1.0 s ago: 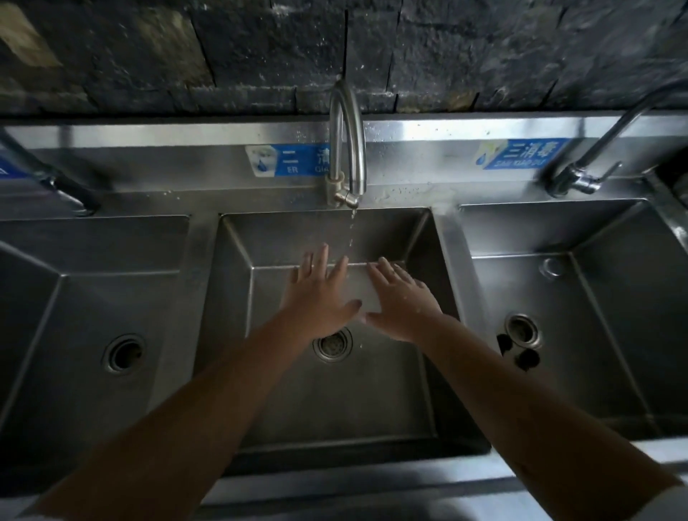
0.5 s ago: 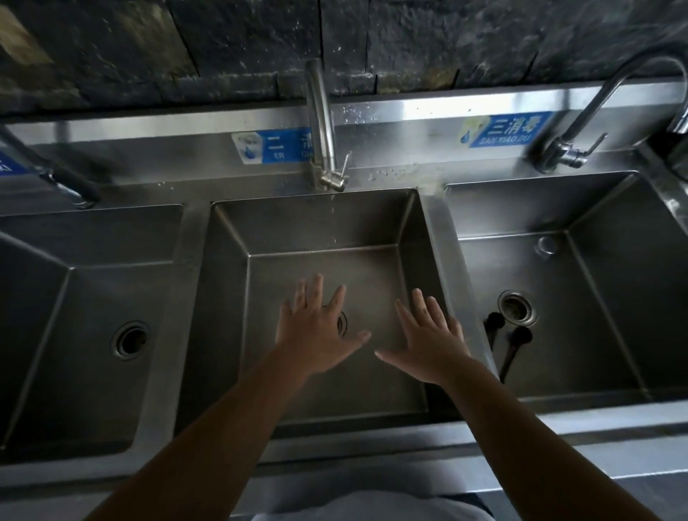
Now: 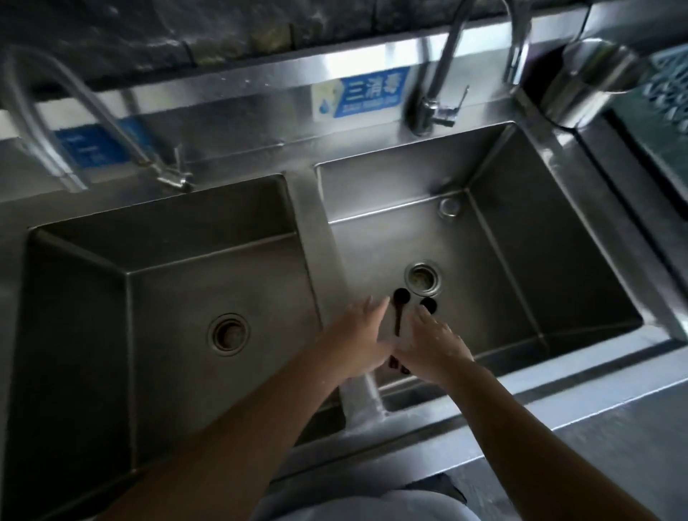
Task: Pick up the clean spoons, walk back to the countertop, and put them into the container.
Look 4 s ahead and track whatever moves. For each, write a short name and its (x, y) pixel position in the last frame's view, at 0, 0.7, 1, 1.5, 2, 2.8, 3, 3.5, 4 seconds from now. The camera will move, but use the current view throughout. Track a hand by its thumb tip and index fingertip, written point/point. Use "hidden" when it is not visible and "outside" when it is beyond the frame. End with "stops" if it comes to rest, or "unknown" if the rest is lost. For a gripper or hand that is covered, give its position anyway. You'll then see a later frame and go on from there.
black long-handled spoon: (398, 328) (399, 323) (398, 323) (416, 299) (394, 349) outside outside hidden hidden
black long-handled spoon: (417, 335) (418, 331) (415, 330) (448, 298) (432, 351) outside outside hidden hidden
left hand: (395, 337)/(383, 292) (406, 319)/(395, 317) (403, 319)/(400, 318) (419, 284)/(414, 284) (394, 321)/(395, 320) outside outside unknown
right hand: (388, 341)/(403, 314) (420, 326)/(421, 325) (418, 321)/(418, 326) (443, 284)/(441, 284) (424, 327)/(423, 340) outside outside unknown

